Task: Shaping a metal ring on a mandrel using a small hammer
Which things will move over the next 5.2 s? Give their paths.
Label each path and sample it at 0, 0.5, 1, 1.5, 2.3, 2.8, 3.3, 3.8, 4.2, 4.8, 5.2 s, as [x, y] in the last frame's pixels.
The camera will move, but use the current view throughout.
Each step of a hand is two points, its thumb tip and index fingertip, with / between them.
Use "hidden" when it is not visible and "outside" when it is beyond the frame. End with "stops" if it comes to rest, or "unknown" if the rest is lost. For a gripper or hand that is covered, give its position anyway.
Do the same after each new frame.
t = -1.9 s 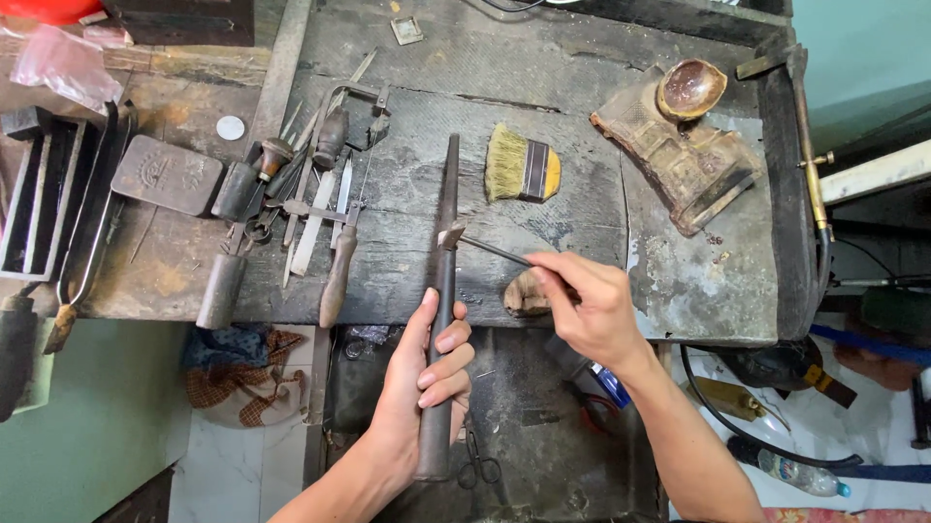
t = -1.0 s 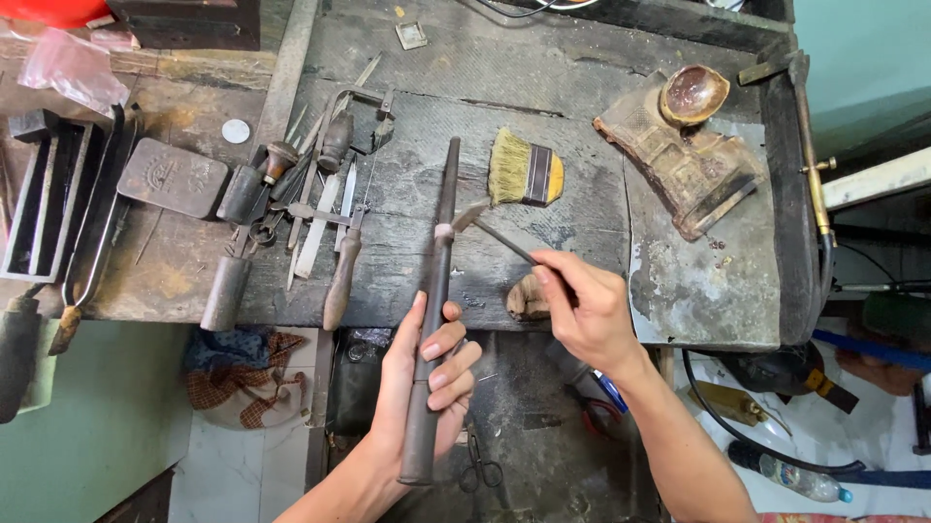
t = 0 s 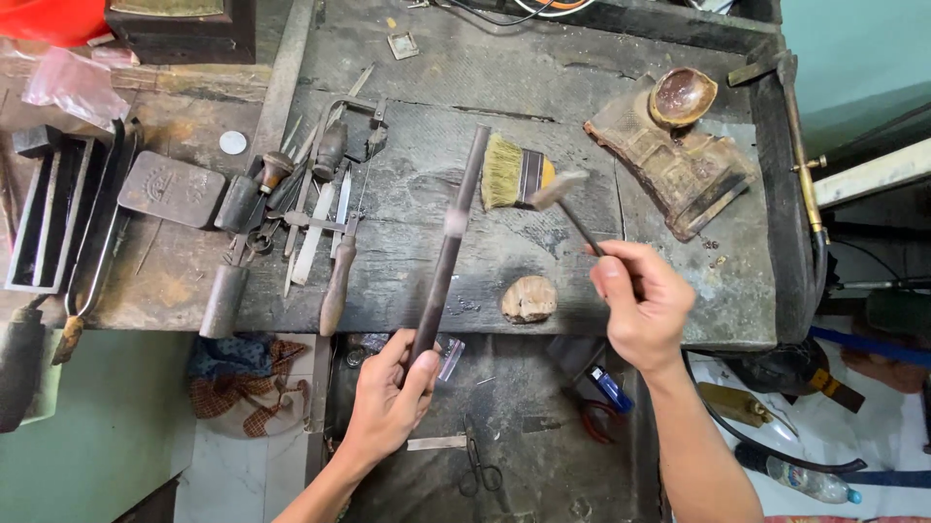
tapered steel ring mandrel: [435, 302] [465, 309] [450, 295] [438, 325] [437, 320] [431, 319] [429, 318] [435, 317] [463, 346] [498, 338] [484, 369]
small jeweler's hammer: [585, 235] [573, 292] [528, 326] [518, 268] [516, 270] [517, 268] [500, 274] [536, 296] [587, 275] stops
silver metal ring: [455, 222] [456, 324] [447, 307] [444, 262] [441, 251] [434, 249] [433, 232] [439, 164] [447, 199] [472, 271] [485, 340]
left hand: [434, 355]/[438, 362] [448, 377]/[450, 379] [432, 365]/[459, 389] [436, 306]/[454, 320] [431, 295]/[453, 311] [417, 297]/[453, 304] [415, 297]/[447, 307] [431, 305]/[460, 324] [469, 369]/[484, 382] [466, 307]/[448, 256] [485, 344]/[481, 312]
right hand: [608, 260]/[598, 252] [589, 314]/[579, 297] [552, 340]/[539, 329] [545, 283]/[536, 271] [532, 288]/[526, 274] [535, 287]/[530, 271] [522, 292]/[515, 278] [559, 318]/[552, 313] [607, 293]/[608, 284] [521, 435]/[514, 425] [512, 445]/[506, 442]

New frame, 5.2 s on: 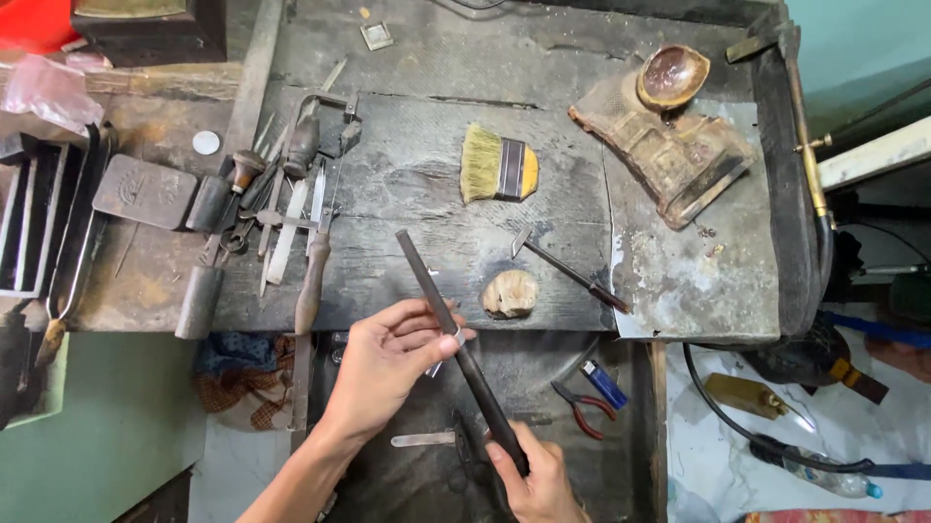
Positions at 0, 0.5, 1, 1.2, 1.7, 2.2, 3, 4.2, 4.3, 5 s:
tapered steel ring mandrel: [468, 366] [455, 381] [449, 376] [451, 350] [462, 335] [437, 345] [434, 336] [419, 332] stops
small jeweler's hammer: [569, 272] [569, 272] [569, 272] [569, 272] [569, 272] [569, 272] [569, 272] [519, 242] [478, 280] [488, 274]
silver metal ring: [457, 338] [333, 223] [362, 269] [451, 350] [461, 321] [439, 330] [431, 258] [415, 252] stops
left hand: [456, 343]/[454, 310] [325, 220]/[329, 207] [365, 253]/[361, 227] [496, 425]/[495, 403] [455, 318]/[488, 326] [427, 315]/[449, 334] [405, 245]/[448, 261] [407, 243]/[427, 256] [408, 245]/[425, 259] [403, 242]/[432, 243]
right hand: [494, 443]/[490, 440] [486, 459]/[484, 455] [492, 451]/[490, 440] [481, 437]/[475, 434] [452, 453]/[441, 444] [527, 398]/[522, 376] outside/[453, 478] [542, 271]/[525, 245] [492, 296]/[468, 282] [506, 297]/[474, 270]

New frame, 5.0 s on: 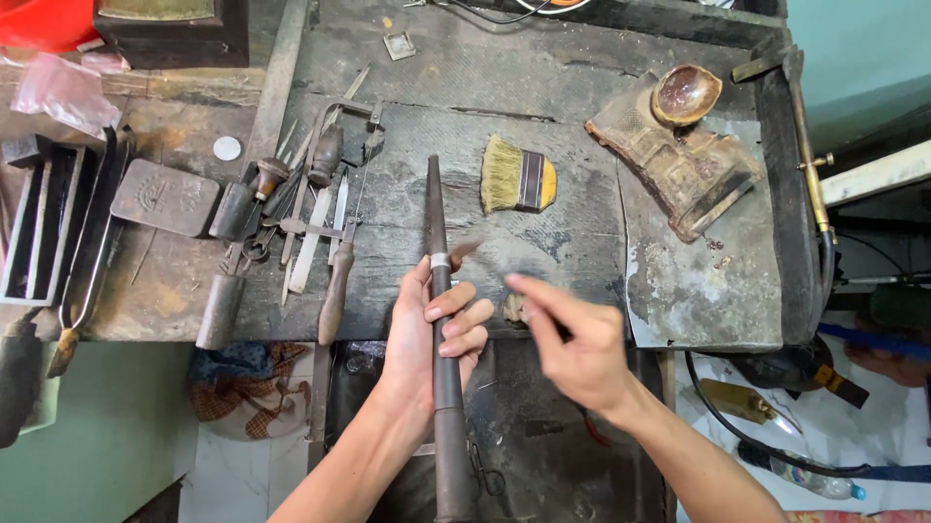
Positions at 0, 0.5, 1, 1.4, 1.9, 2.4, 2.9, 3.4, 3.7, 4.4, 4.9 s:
small jeweler's hammer: [516, 285] [545, 267] [545, 266] [530, 276] [542, 268] [516, 292] [508, 295] [517, 292] [544, 270] [551, 275] [532, 300]
left hand: [431, 252]/[462, 253] [423, 249]/[448, 270] [422, 249]/[445, 264] [419, 249]/[447, 260] [421, 252]/[446, 263] [426, 247]/[447, 268] [433, 254]/[446, 278] [424, 244]/[447, 272] [432, 252]/[447, 273] [427, 259]/[447, 268] [425, 262]/[445, 264]
right hand: [535, 308]/[507, 281] [547, 290]/[534, 262] [553, 292]/[542, 267] [537, 296]/[520, 278] [562, 289]/[548, 272] [523, 304]/[506, 291] [523, 305]/[508, 297] [531, 302]/[512, 288] [562, 293]/[543, 277] [559, 296]/[545, 282] [538, 337]/[520, 335]

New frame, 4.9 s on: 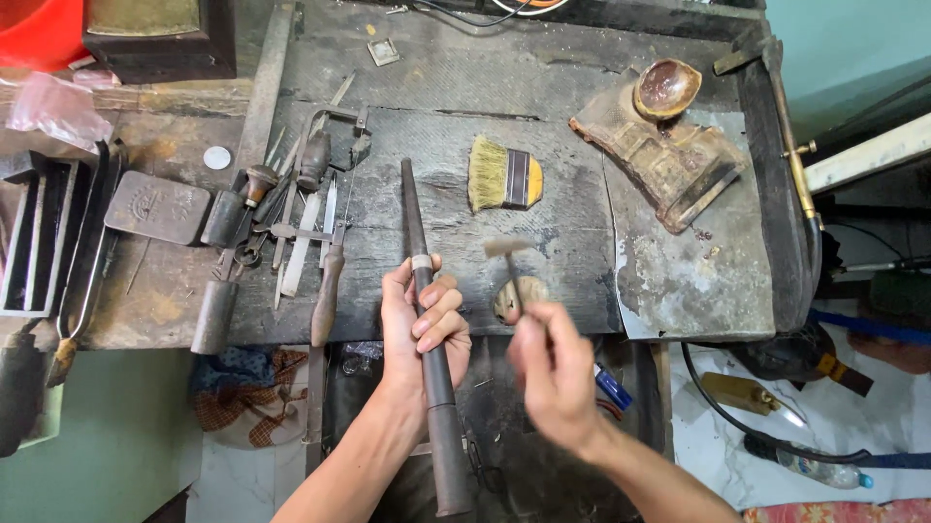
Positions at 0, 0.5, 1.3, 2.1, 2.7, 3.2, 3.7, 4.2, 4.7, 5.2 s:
tapered steel ring mandrel: [432, 338] [449, 332] [455, 330] [461, 330] [456, 329] [450, 332] [456, 328] [450, 328] stops
small jeweler's hammer: [516, 293] [519, 313] [513, 287] [541, 268] [505, 295] [508, 296] [534, 276] [554, 266] [553, 268] [525, 279]
silver metal ring: [422, 261] [444, 260] [447, 258] [453, 260] [447, 258] [442, 260] [448, 258] [444, 258] stops
left hand: [413, 261]/[432, 262] [418, 246]/[492, 259] [439, 244]/[465, 260] [443, 253]/[470, 267] [429, 234]/[453, 283] [432, 244]/[450, 277] [440, 250]/[462, 272] [431, 248]/[456, 261] [430, 251]/[456, 258] [422, 249]/[452, 257]
right hand: [524, 329]/[507, 329] [523, 355]/[518, 321] [522, 314]/[499, 295] [554, 291]/[533, 261] [516, 308]/[504, 297] [519, 308]/[504, 296] [545, 296]/[530, 283] [566, 293]/[555, 272] [562, 287]/[552, 268] [530, 298]/[516, 283]

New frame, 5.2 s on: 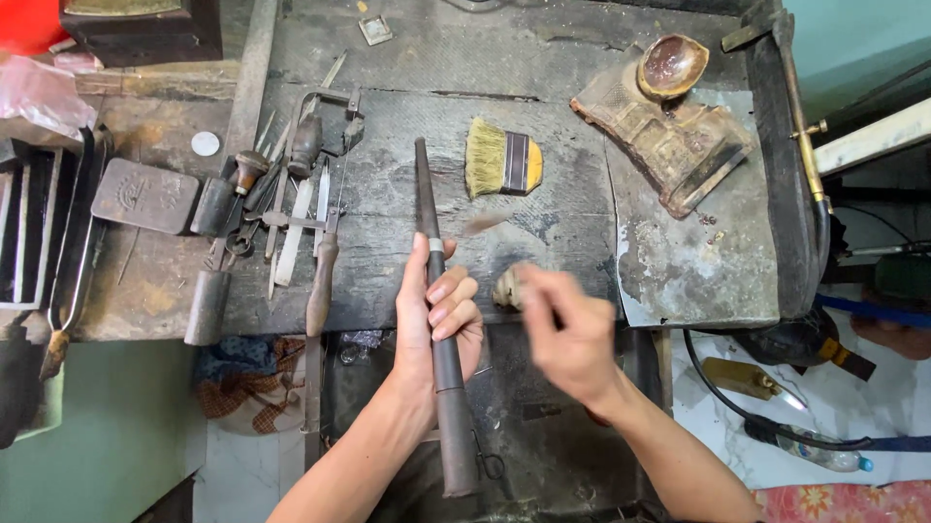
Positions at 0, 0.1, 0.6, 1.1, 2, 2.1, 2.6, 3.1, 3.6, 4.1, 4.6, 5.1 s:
tapered steel ring mandrel: [442, 320] [439, 320] [432, 322] [423, 320] [489, 335] [485, 337] [487, 335] [466, 336] [464, 333] stops
small jeweler's hammer: [522, 269] [510, 274] [527, 266] [529, 287] [564, 407] [564, 406] [544, 384] [533, 376] [531, 291] [521, 284] [534, 270] [550, 256]
silver metal ring: [435, 245] [433, 245] [425, 250] [421, 248] [369, 222] [381, 228] [478, 319] [460, 273] [455, 257] stops
left hand: [416, 238]/[447, 247] [416, 240]/[440, 255] [410, 243]/[446, 245] [408, 248]/[445, 236] [381, 236]/[363, 203] [380, 232]/[386, 215] [507, 353]/[516, 365] [446, 271]/[479, 273] [450, 254]/[472, 264] [444, 236]/[472, 246] [447, 241]/[472, 258] [446, 241]/[474, 256]
right hand: [528, 288]/[513, 273] [519, 290]/[502, 273] [538, 284]/[521, 264] [523, 313]/[506, 307] [533, 429]/[558, 443] [534, 423]/[560, 441] [510, 416]/[534, 429] [520, 415]/[501, 413] [544, 313]/[528, 291] [534, 303]/[525, 262] [550, 293]/[532, 269] [566, 278]/[539, 252]

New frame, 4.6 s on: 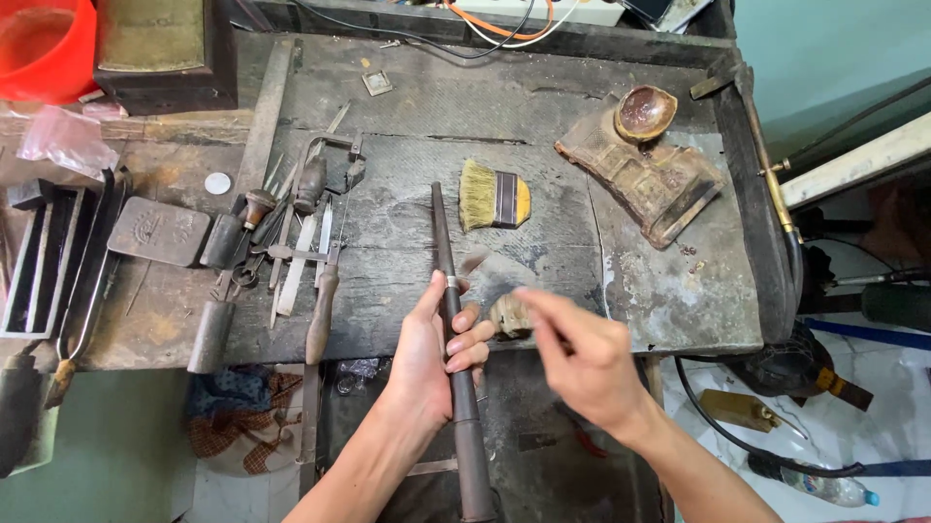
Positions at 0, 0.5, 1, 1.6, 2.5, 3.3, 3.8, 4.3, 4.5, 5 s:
small jeweler's hammer: [521, 296] [535, 283] [549, 286] [509, 311] [512, 309] [513, 304] [528, 296] [543, 286] [525, 298] [534, 290]
left hand: [441, 270]/[464, 285] [440, 270]/[466, 284] [437, 271]/[467, 282] [437, 270]/[460, 287] [438, 270]/[464, 274] [430, 270]/[454, 279] [428, 272]/[449, 282] [427, 272]/[447, 277] stops
right hand: [536, 318]/[519, 295] [551, 303]/[525, 279] [565, 306]/[551, 293] [516, 322]/[502, 309] [517, 322]/[500, 311] [522, 312]/[508, 300] [539, 307]/[527, 298] [548, 306]/[538, 292] [531, 311]/[519, 300] [543, 309]/[530, 297]

